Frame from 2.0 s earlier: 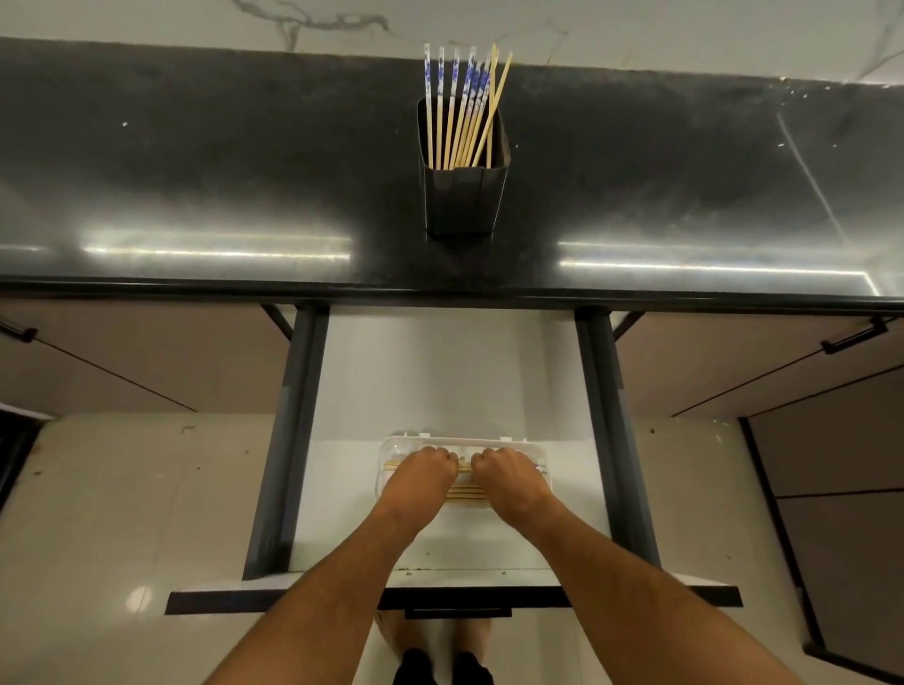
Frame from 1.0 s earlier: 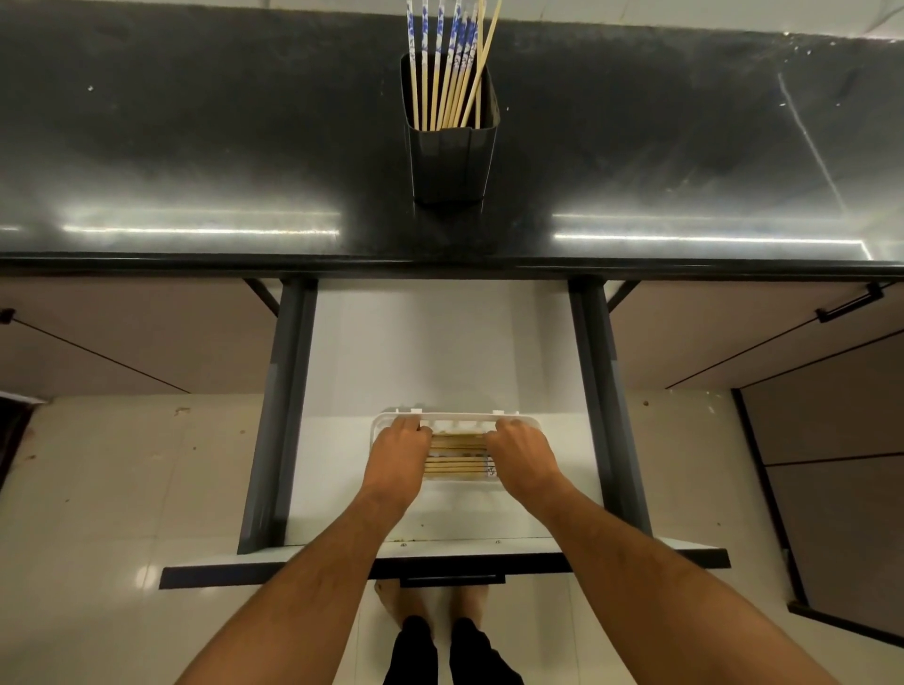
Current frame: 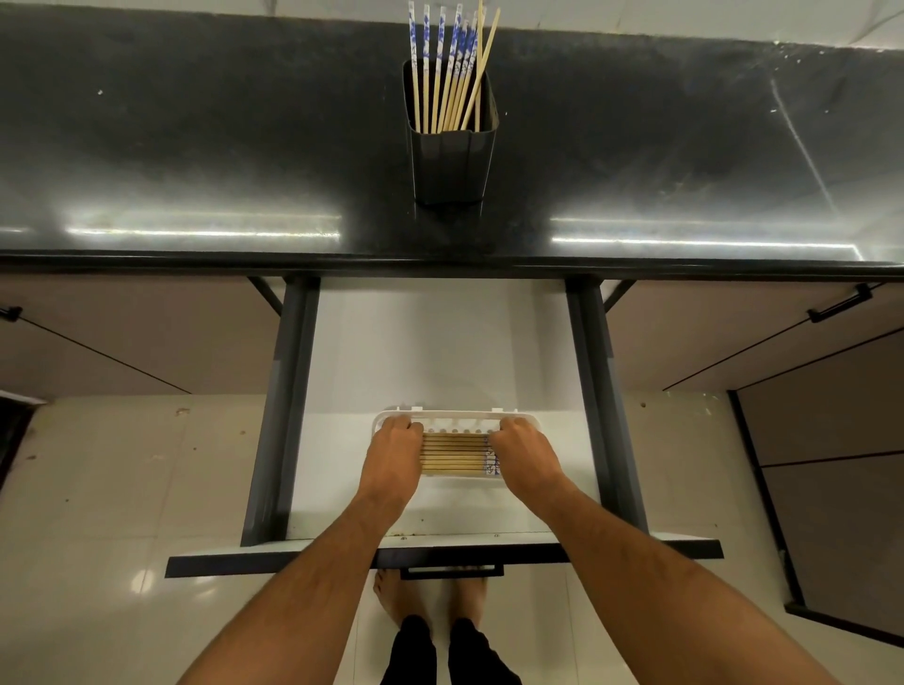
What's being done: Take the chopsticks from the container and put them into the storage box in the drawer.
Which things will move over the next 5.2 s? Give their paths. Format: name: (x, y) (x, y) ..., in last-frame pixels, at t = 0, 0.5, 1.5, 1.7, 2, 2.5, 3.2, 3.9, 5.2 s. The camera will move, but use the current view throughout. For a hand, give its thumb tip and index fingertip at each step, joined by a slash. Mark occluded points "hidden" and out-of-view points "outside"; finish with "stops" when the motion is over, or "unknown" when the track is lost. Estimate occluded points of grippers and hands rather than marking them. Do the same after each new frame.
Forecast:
bunch of wooden chopsticks with blue-white tops: (431, 83) (431, 83) (431, 83) (431, 83) (431, 83) (431, 83) (433, 67) (431, 82) outside
left hand: (426, 445)/(426, 422) (421, 447)/(424, 430) (366, 420)/(381, 436) (366, 417)/(381, 433) (383, 375)/(375, 374) (408, 168)/(392, 151) (412, 28)/(417, 41) (411, 38)/(427, 47) outside
right hand: (483, 463)/(486, 433) (489, 460)/(492, 436) (563, 406)/(542, 429) (559, 405)/(540, 429) (537, 368)/(532, 387) (515, 165)/(534, 149) (442, 36)/(441, 39) (428, 38)/(435, 17) outside

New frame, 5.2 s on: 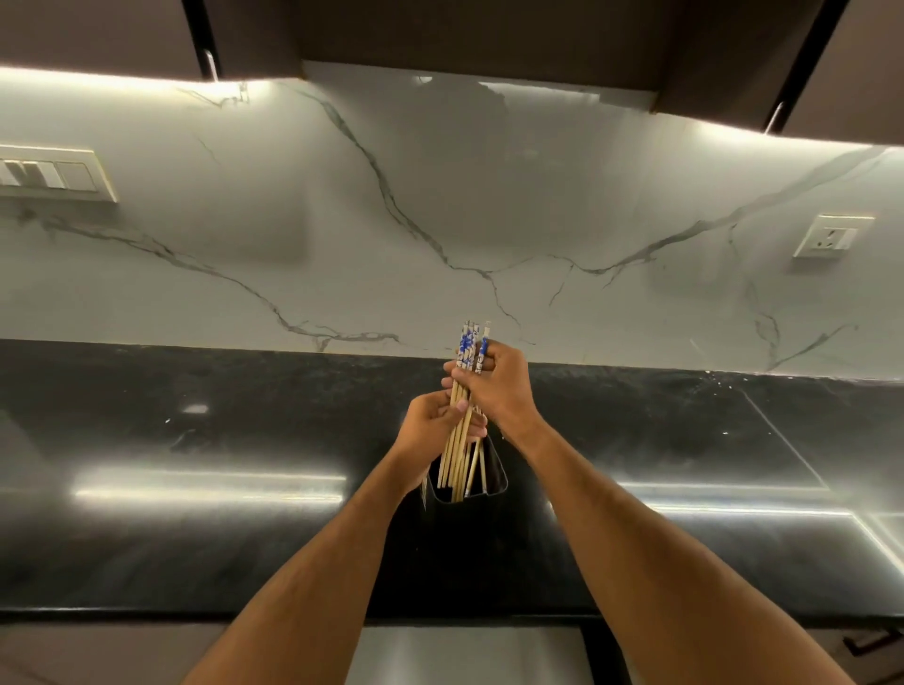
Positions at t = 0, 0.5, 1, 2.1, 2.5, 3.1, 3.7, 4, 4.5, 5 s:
bunch of wooden chopsticks with blue-white tops: (459, 411) (467, 439) (466, 464) (460, 521) (450, 537) (460, 623) outside outside outside outside
left hand: (463, 403)/(476, 409) (474, 433)/(486, 441) (474, 459)/(490, 467) (471, 512)/(488, 518) (464, 551)/(469, 555) (418, 646)/(435, 622) outside outside outside outside
right hand: (457, 368)/(462, 351) (459, 402)/(484, 333) (456, 423)/(486, 354) (460, 448)/(480, 406) (470, 480)/(512, 425) (493, 644)/(483, 628) outside outside outside outside

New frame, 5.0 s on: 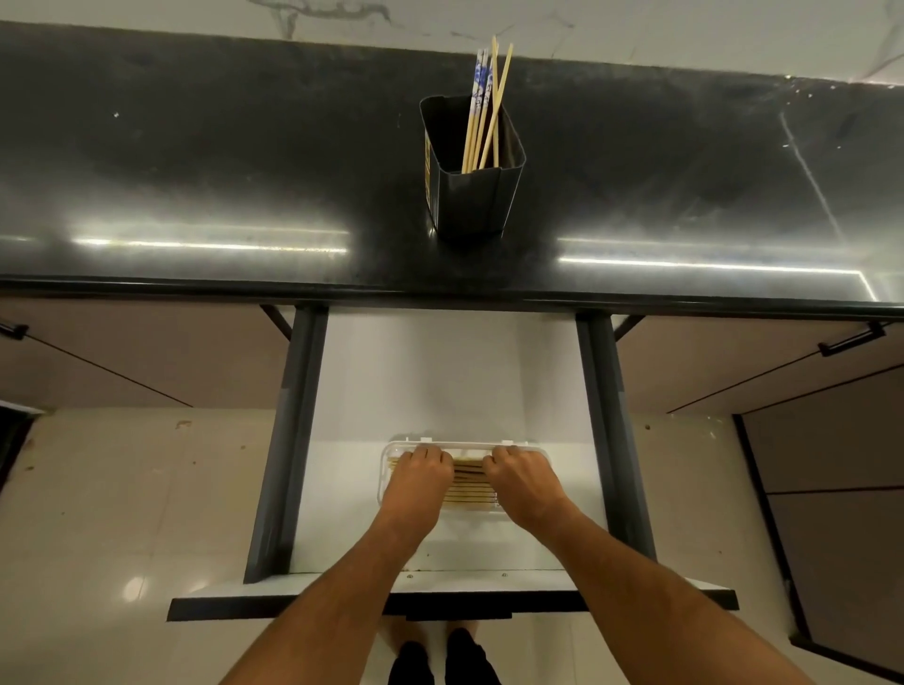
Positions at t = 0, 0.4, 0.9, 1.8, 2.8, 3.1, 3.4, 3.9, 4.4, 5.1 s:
left hand: (422, 488)/(438, 459) (431, 484)/(442, 454) (436, 479)/(440, 453) (375, 439)/(387, 457) (399, 403)/(394, 402) (422, 322)/(405, 297) (446, 172)/(432, 155) (475, 61)/(457, 41) (480, 58)/(479, 71) (478, 67)/(486, 71)
right hand: (498, 491)/(495, 469) (499, 487)/(494, 465) (498, 482)/(497, 458) (568, 437)/(544, 462) (520, 405)/(529, 410) (520, 342)/(541, 321) (526, 209)/(555, 177) (512, 65)/(530, 48) (501, 69)/(504, 65) (484, 85)/(481, 78)

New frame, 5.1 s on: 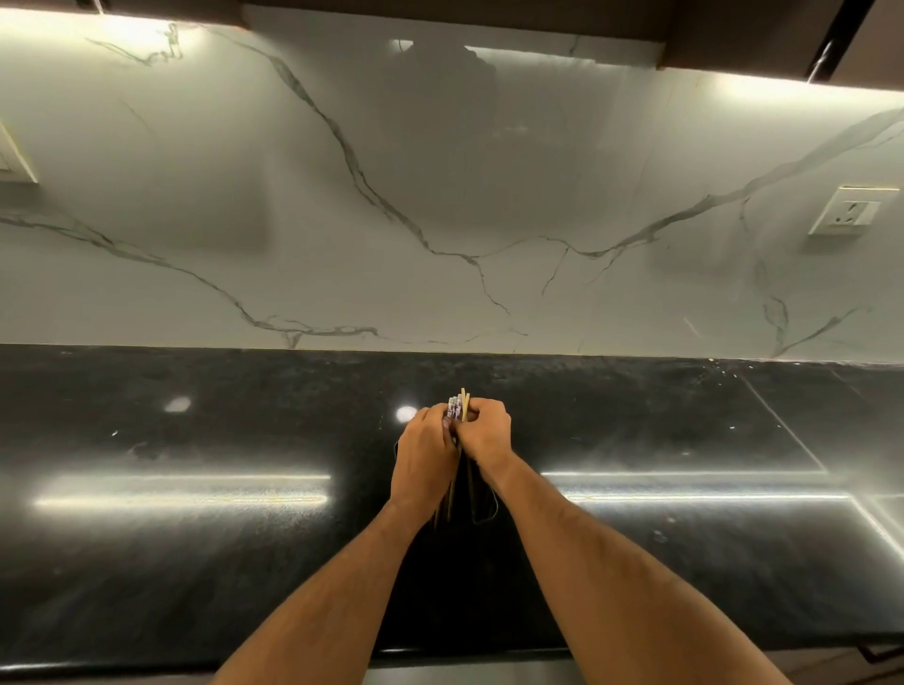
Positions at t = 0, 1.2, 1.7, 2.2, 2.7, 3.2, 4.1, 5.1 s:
bunch of wooden chopsticks with blue-white tops: (459, 443) (470, 408) (475, 443) (402, 462) (439, 394) (434, 390) (441, 381) (482, 438)
left hand: (449, 420)/(456, 417) (471, 385)/(488, 401) (481, 413)/(498, 429) (397, 409)/(419, 414) (417, 360)/(442, 359) (415, 364)/(433, 367) (436, 357)/(446, 350) (494, 436)/(509, 435)
right hand: (455, 421)/(453, 415) (473, 342)/(463, 334) (489, 370)/(493, 365) (568, 272)/(578, 263) (528, 397)/(539, 388) (504, 432)/(514, 420) (509, 422)/(468, 447) (504, 338)/(502, 327)

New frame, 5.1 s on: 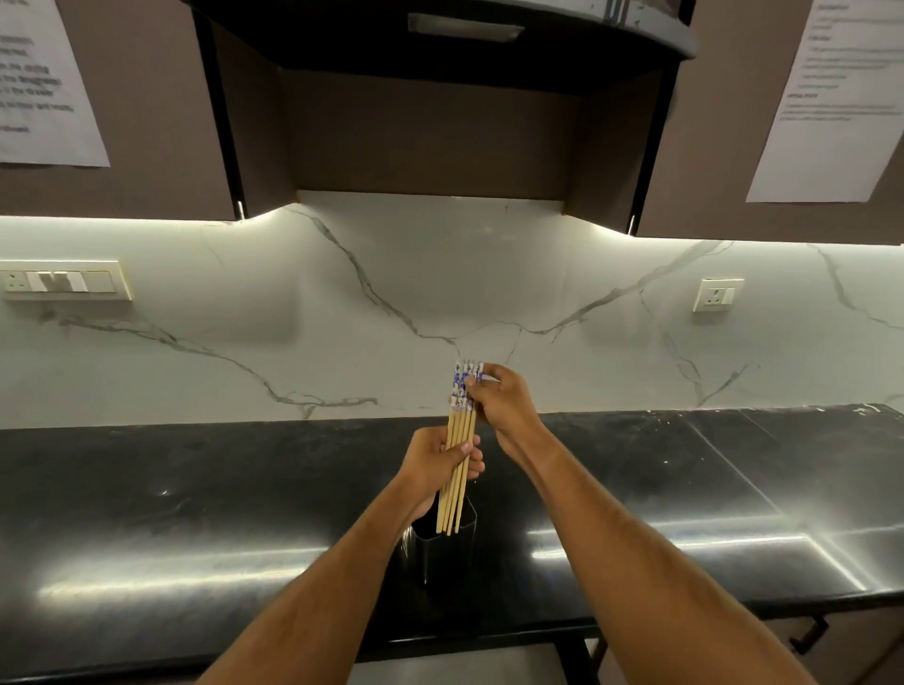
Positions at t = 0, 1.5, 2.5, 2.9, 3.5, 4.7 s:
bunch of wooden chopsticks with blue-white tops: (459, 446) (462, 483) (463, 642) outside outside outside
left hand: (466, 443)/(476, 443) (468, 484)/(474, 482) (434, 673)/(447, 645) outside outside outside
right hand: (468, 382)/(467, 377) (484, 426)/(483, 418) (493, 659)/(484, 649) outside outside outside

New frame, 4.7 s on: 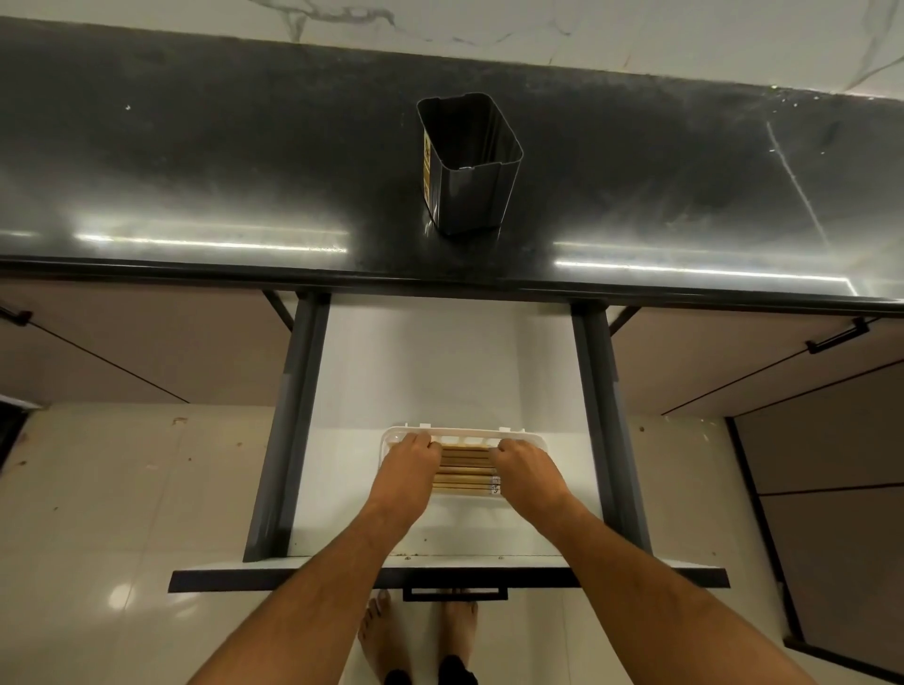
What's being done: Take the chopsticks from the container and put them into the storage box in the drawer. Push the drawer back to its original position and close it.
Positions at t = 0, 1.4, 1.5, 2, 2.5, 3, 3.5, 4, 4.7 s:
white-lined kitchen drawer with black handle: (451, 439) (451, 439) (451, 439) (451, 439) (451, 439) (451, 439) (453, 431) (452, 351) (453, 317)
left hand: (427, 467)/(439, 441) (374, 431)/(390, 446) (377, 432)/(391, 446) (418, 448)/(408, 438) (433, 585)/(422, 545) (431, 675)/(421, 630) (439, 614)/(452, 571) (446, 499)/(453, 466) (443, 376)/(450, 349)
right hand: (493, 468)/(490, 451) (552, 428)/(535, 451) (546, 429)/(532, 451) (513, 442)/(527, 428) (489, 572)/(511, 522) (467, 676)/(477, 622) (468, 611)/(460, 582) (466, 501)/(457, 479) (466, 367)/(460, 358)

